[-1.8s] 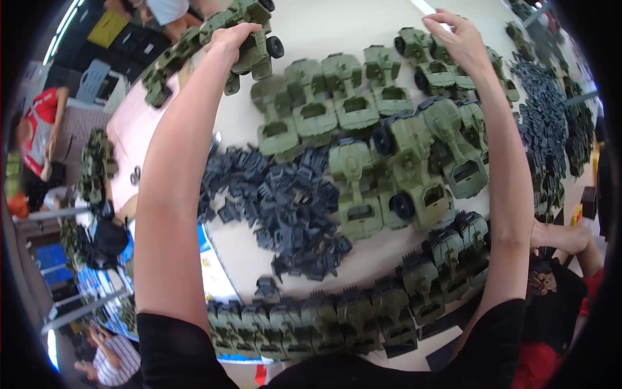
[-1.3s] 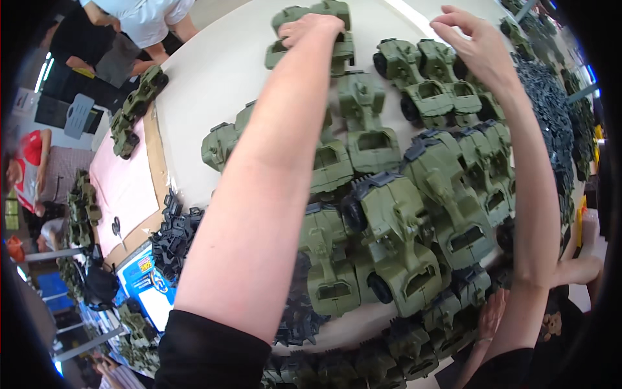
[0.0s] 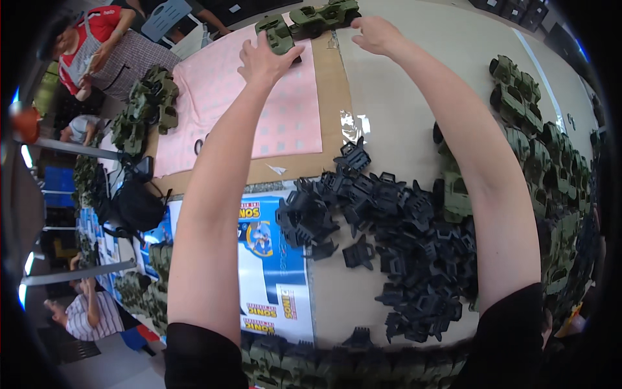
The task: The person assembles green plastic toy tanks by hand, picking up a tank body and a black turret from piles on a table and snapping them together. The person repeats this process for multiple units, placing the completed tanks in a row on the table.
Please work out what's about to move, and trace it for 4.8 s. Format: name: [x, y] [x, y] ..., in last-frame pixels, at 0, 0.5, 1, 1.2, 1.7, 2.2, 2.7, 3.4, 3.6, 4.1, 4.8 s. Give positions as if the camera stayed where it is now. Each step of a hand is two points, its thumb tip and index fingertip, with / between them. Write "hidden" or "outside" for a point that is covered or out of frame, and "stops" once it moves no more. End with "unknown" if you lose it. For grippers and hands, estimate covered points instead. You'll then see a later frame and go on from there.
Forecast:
green toy vehicle body: [279, 37] [254, 73] [173, 293] [210, 286] [216, 282] [206, 280] [211, 257] [188, 373] outside outside outside
green toy vehicle body: [326, 18] [318, 36] [227, 226] [257, 282] [272, 299] stops
black plastic toy part: [359, 254] [359, 254] [359, 254] [359, 254] [359, 254] [371, 216] [351, 257] [289, 374] [277, 382] outside outside
left hand: [292, 52]/[260, 35] [269, 83]/[252, 61] [195, 319]/[173, 299] [224, 316]/[210, 298] [210, 279]/[200, 252] [202, 281]/[213, 268] [207, 269]/[223, 246] [196, 387]/[177, 348] outside/[209, 386] outside outside
right hand: [361, 37]/[356, 29] [322, 44]/[319, 22] [265, 250]/[227, 232] [289, 308]/[258, 299] [303, 336]/[285, 323] [370, 257]/[374, 241] [338, 299]/[332, 273] outside outside outside outside

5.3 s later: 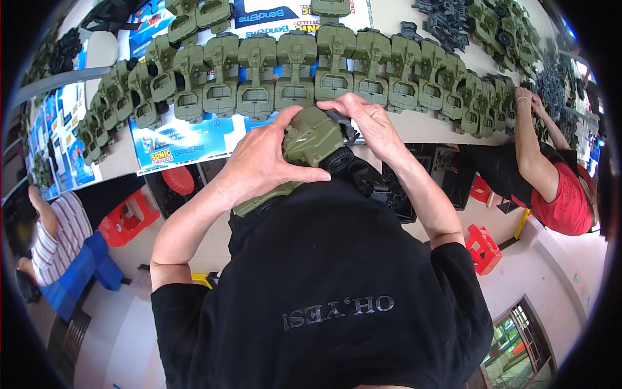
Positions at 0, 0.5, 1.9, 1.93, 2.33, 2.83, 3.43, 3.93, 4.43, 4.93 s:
green toy vehicle body: [301, 151] [309, 156] [313, 148] [313, 147] [312, 146] [318, 162] [311, 160] [338, 43] [477, 27] [493, 32]
black plastic toy part: [344, 124] [354, 137] [344, 116] [344, 115] [342, 117] [350, 145] [355, 50] outside hidden hidden
left hand: [326, 180]/[297, 112] [329, 185]/[306, 117] [335, 173]/[303, 113] [335, 173]/[304, 113] [336, 172]/[303, 114] [324, 195]/[315, 124] [307, 195]/[313, 119] [354, 47]/[305, 14] [481, 55]/[449, 7] outside
right hand: [354, 94]/[321, 108] [356, 89]/[300, 106] [364, 77]/[325, 102] [366, 77]/[326, 101] [358, 81]/[321, 103] [352, 106]/[310, 108] [339, 124]/[308, 114] [348, 111]/[379, 58] [461, 61]/[488, 47] [484, 35]/[503, 37]

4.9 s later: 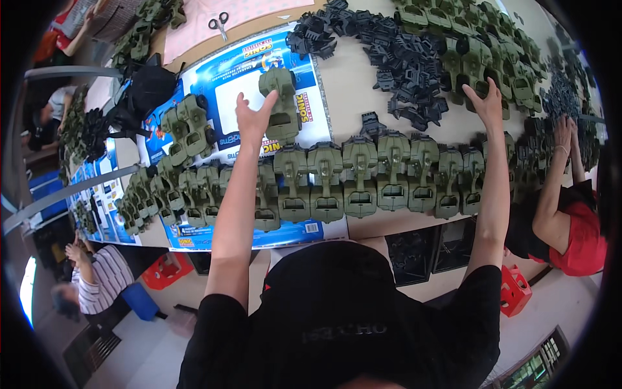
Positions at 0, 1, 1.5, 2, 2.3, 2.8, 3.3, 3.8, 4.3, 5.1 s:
green toy vehicle body: [280, 104] [265, 202] [277, 255] [271, 260] [279, 264] [280, 266] [283, 268] [290, 269] [295, 288] [279, 263]
black plastic toy part: [371, 124] [370, 115] [308, 205] [289, 242] [309, 251] [297, 250] [314, 240] [308, 243] [307, 286] [302, 248]
left hand: [273, 96]/[243, 98] [268, 212]/[255, 177] [280, 284]/[277, 221] [271, 286]/[280, 231] [282, 292]/[275, 233] [281, 293]/[276, 238] [283, 294]/[279, 244] [288, 292]/[277, 241] [289, 300]/[279, 255] [280, 290]/[282, 239]
right hand: [464, 87]/[490, 77] [366, 116]/[373, 101] [315, 198]/[308, 172] [304, 257]/[296, 240] [304, 227]/[302, 232] [308, 229]/[294, 229] [319, 201]/[305, 219] [309, 203]/[293, 223] [301, 258]/[281, 253] [291, 209]/[278, 207]

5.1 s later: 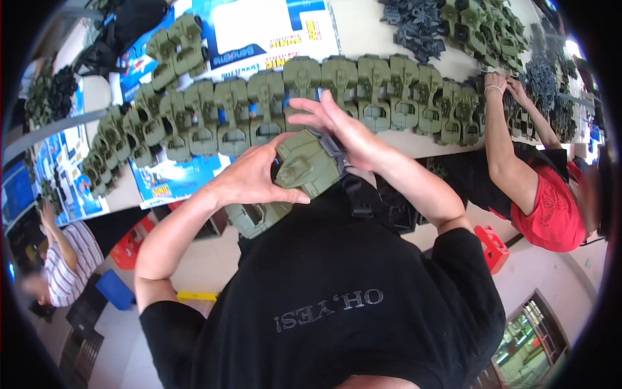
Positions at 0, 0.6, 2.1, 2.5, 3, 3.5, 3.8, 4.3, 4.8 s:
green toy vehicle body: [294, 177] [339, 74] outside hidden hidden hidden hidden hidden hidden
black plastic toy part: [330, 146] [336, 23] hidden hidden hidden hidden hidden hidden hidden
green toy vehicle body: hidden hidden hidden hidden hidden outside outside [267, 16] [270, 7]
left hand: [306, 202]/[301, 143] [357, 67]/[331, 48] [240, 107]/[235, 102] [178, 24]/[176, 24] outside outside outside [271, 16]/[225, 10] [220, 36]/[202, 16]
right hand: [323, 93]/[294, 109] [360, 116]/[392, 68] outside outside [249, 25]/[245, 10] [251, 25]/[248, 10] [249, 23]/[246, 6] [246, 3]/outside [231, 2]/outside

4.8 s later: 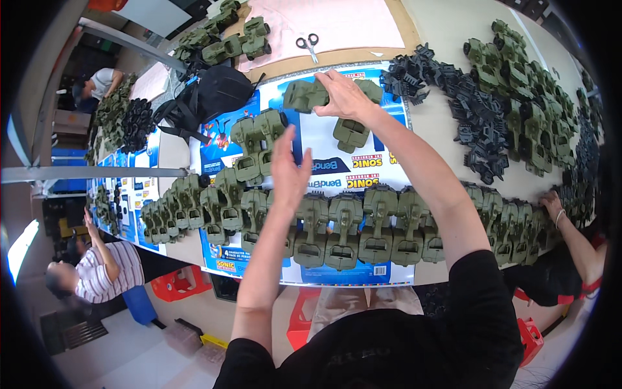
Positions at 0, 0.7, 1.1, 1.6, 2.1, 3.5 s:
green toy vehicle body: [311, 96] [340, 264] [341, 287] [346, 293] [357, 291] [342, 307]
black plastic toy part: hidden hidden [414, 111] [426, 134] [437, 201] [390, 266]
left hand: [309, 151]/[292, 126] [349, 275]/[348, 246] [353, 298]/[340, 248] [354, 303]/[340, 260] [372, 300]/[364, 252] [353, 321]/[366, 274]
right hand: [319, 111]/[319, 77] [404, 150]/[400, 123] [415, 111]/[414, 108] [427, 124]/[440, 129] [456, 203]/[426, 189] [397, 285]/[383, 255]

